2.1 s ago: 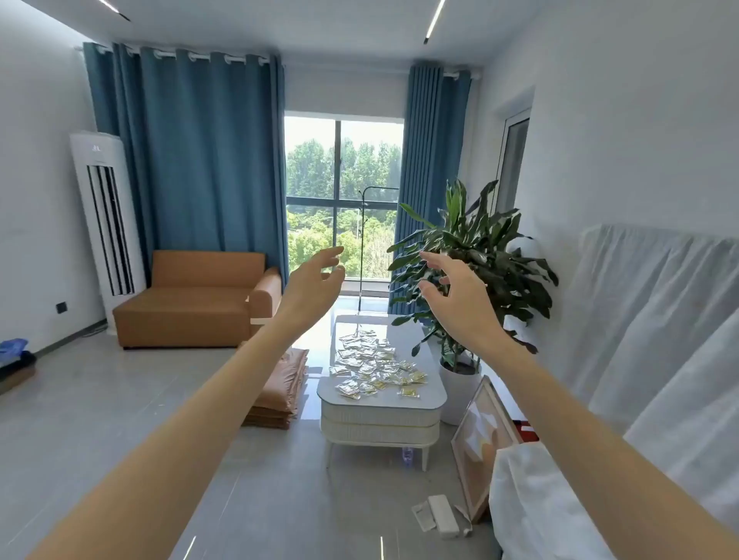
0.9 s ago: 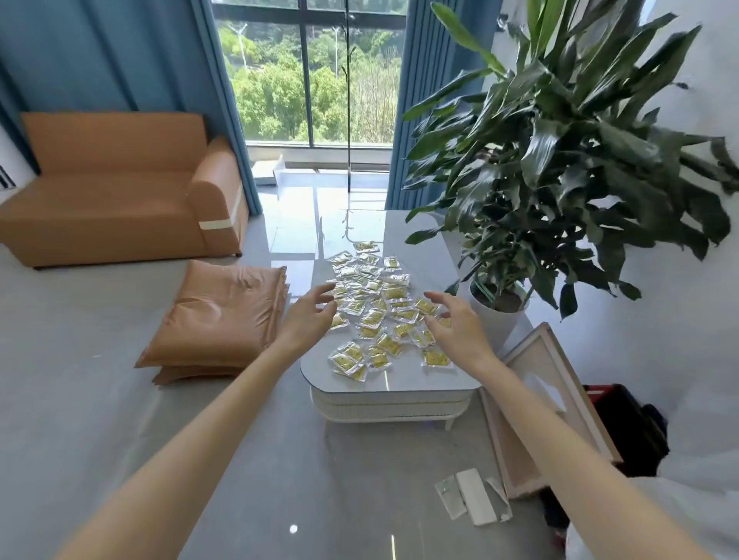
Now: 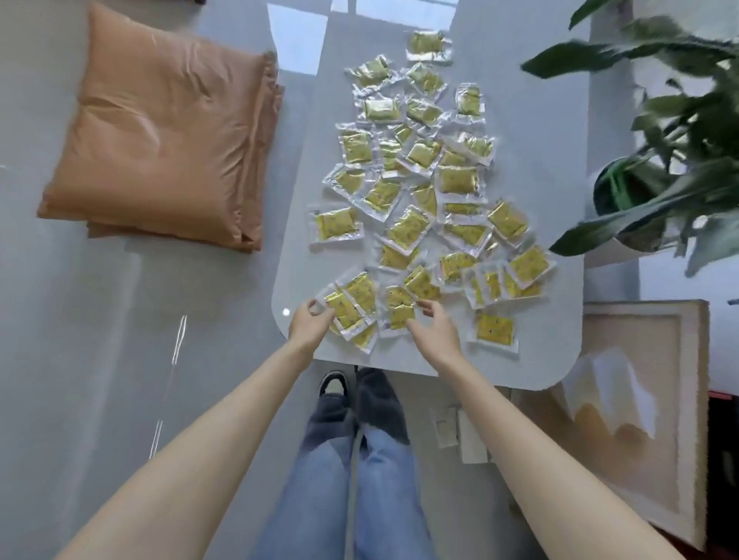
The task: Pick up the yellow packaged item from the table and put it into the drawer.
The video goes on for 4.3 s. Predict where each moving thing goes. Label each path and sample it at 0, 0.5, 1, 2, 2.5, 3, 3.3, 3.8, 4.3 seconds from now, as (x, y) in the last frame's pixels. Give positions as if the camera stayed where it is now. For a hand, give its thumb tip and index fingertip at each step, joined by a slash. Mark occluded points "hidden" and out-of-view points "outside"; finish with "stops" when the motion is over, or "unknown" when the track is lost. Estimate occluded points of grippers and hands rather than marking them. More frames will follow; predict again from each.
pair of yellow packets: (350, 301) (349, 301) (355, 292) (247, 230) (37, 149) (60, 44) (143, 5) (221, 69) (204, 72)
yellow packet: (398, 308) (396, 303) (390, 305) (340, 210) (171, 149) (190, 101) (241, 91) (288, 133) (267, 137)
left hand: (335, 311)/(314, 301) (353, 288)/(325, 300) (361, 279)/(348, 294) (245, 217)/(231, 211) (25, 128)/(7, 117) (63, 25)/outside outside (226, 60)/(219, 42) (211, 63)/(205, 44)
right hand: (409, 317)/(417, 300) (382, 305)/(415, 301) (378, 306)/(403, 303) (339, 207)/(336, 207) (154, 129)/(168, 139) (180, 78)/(208, 70) (239, 72)/(261, 68) (291, 121)/(315, 120) (270, 125)/(300, 123)

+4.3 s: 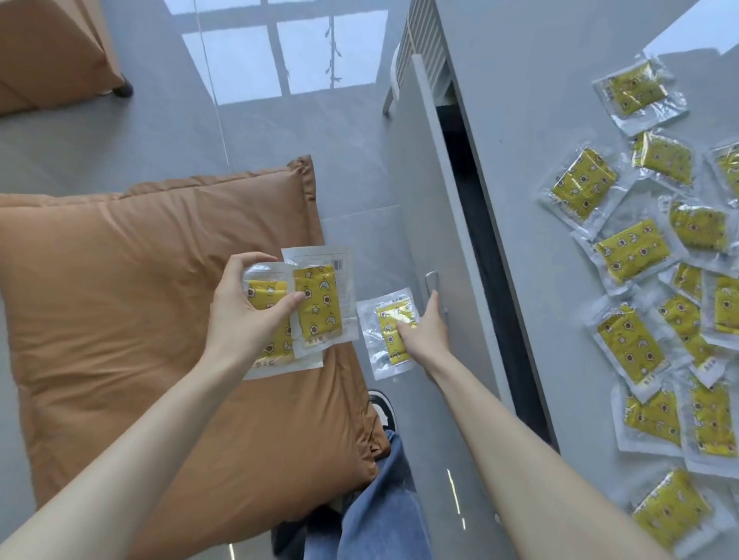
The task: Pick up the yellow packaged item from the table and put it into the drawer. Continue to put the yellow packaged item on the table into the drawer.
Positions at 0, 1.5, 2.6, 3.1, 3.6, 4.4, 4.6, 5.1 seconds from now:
white drawer with grey wood bottom: (468, 283) (420, 307) stops
pair of yellow packets: (296, 312) (374, 356) (444, 364) (450, 356) (473, 371) (475, 393) stops
yellow packet: (393, 331) (442, 378) (484, 413) (485, 423) (491, 433) (500, 459) stops
left hand: (304, 292)/(278, 259) (415, 342)/(408, 286) (402, 384)/(467, 344) (415, 375)/(466, 349) (442, 386)/(491, 365) (478, 402)/(511, 375) (528, 453)/(570, 401) unknown
right hand: (404, 320)/(441, 290) (453, 368)/(437, 359) (445, 422)/(481, 390) (447, 420)/(485, 385) (457, 439)/(486, 402) (488, 466)/(499, 429) (545, 548)/(547, 491) unknown

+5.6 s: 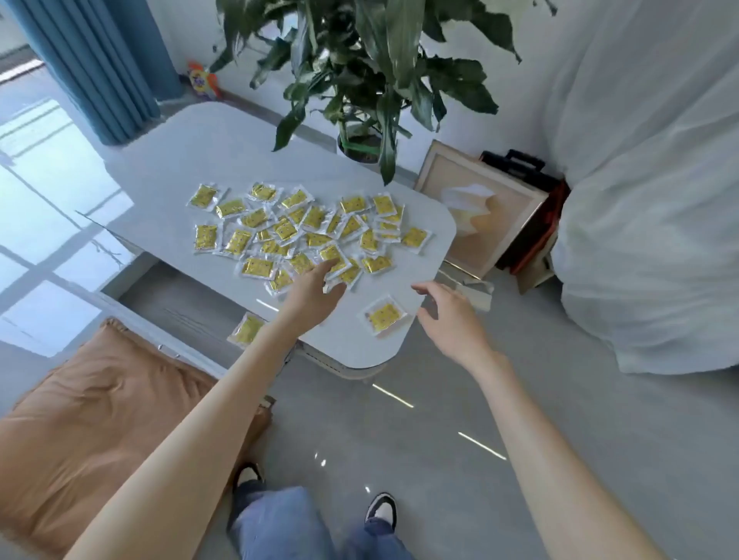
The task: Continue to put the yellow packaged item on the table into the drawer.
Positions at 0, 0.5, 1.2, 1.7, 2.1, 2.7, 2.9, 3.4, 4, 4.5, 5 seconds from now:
yellow packet: (378, 263) (378, 263) (378, 263) (378, 263) (377, 265) (389, 283) (389, 282) (390, 279) (390, 279) (382, 323) (379, 327)
yellow packet: (383, 315) (383, 315) (383, 315) (383, 315) (413, 239) (418, 256) (419, 255) (418, 258) (406, 258) (384, 298) (380, 306)
left hand: (343, 282)/(337, 258) (390, 253)/(380, 236) (392, 210)/(379, 208) (398, 243)/(380, 241) (393, 258)/(374, 253) (404, 283)/(384, 276) (402, 275)/(374, 274) (407, 273)/(380, 280) (391, 273)/(377, 287) (380, 316)/(361, 343) (383, 319)/(377, 333)
right hand: (422, 305)/(413, 283) (485, 254)/(475, 241) (440, 197)/(426, 193) (416, 228)/(400, 214) (411, 250)/(394, 219) (418, 261)/(406, 239) (423, 259)/(407, 239) (423, 259)/(416, 249) (408, 258)/(403, 252) (390, 295)/(381, 287) (383, 303)/(376, 293)

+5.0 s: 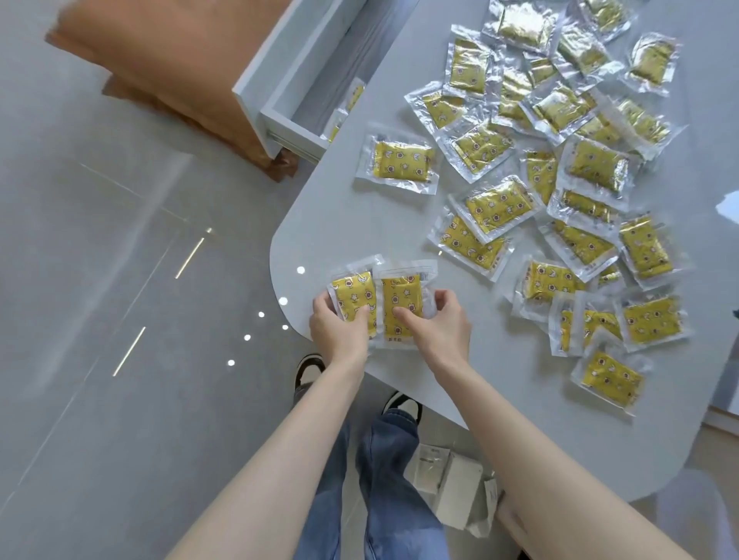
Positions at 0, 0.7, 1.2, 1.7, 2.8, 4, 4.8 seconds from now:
yellow packet: (356, 300) (330, 277) (50, 94) outside outside (394, 58) (399, 66)
yellow packet: (358, 308) (335, 284) (136, 145) outside outside (383, 70) (389, 81)
yellow packet: (402, 306) (424, 278) (320, 36) outside outside (373, 117) (371, 96)
left hand: (366, 306)/(339, 294) (338, 286)/(330, 274) (60, 112)/(37, 86) outside outside (394, 46)/(399, 50) (384, 59)/(390, 37)
right hand: (395, 304)/(423, 294) (426, 278)/(459, 257) (352, 54)/(435, 41) outside outside (372, 114)/(371, 139) (342, 95)/(381, 79)

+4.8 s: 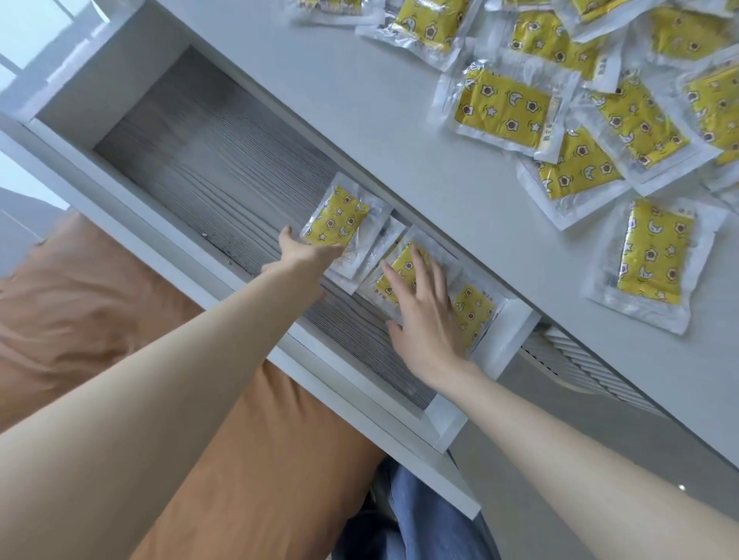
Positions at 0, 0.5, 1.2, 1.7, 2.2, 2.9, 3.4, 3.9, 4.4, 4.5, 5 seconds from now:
yellow packet: (339, 222) (340, 218) (366, 238) stops
yellow packet: (406, 274) (408, 271) (421, 284) stops
left hand: (345, 244)/(288, 227) (332, 242)/(296, 226) (259, 273)/(276, 206) unknown
right hand: (393, 317)/(387, 255) (390, 300)/(383, 244) (456, 357)/(431, 277) unknown

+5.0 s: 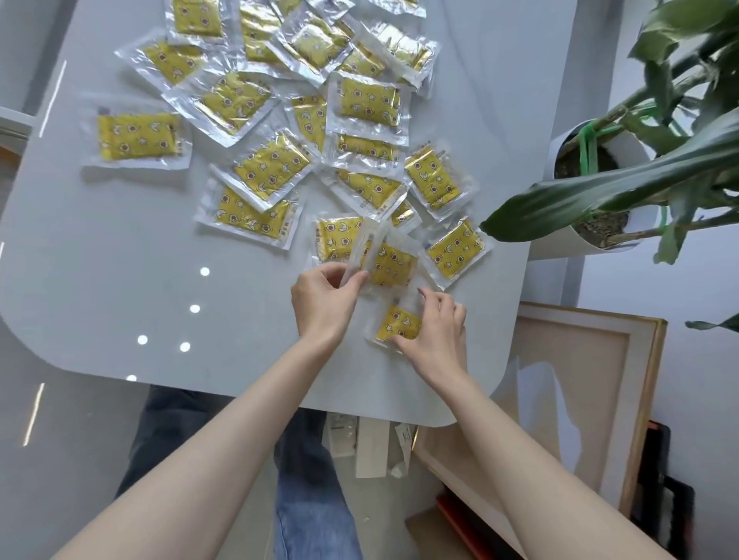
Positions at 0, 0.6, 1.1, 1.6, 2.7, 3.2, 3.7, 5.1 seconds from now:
pair of yellow packets: (383, 261) (353, 257) (13, 258) hidden hidden hidden outside outside
yellow packet: (401, 326) (398, 339) (313, 314) outside hidden outside outside (163, 82)
left hand: (368, 269)/(366, 279) (312, 242)/(309, 254) outside unknown
right hand: (391, 331)/(421, 286) (387, 333)/(410, 339) (268, 313)/(312, 331) unknown

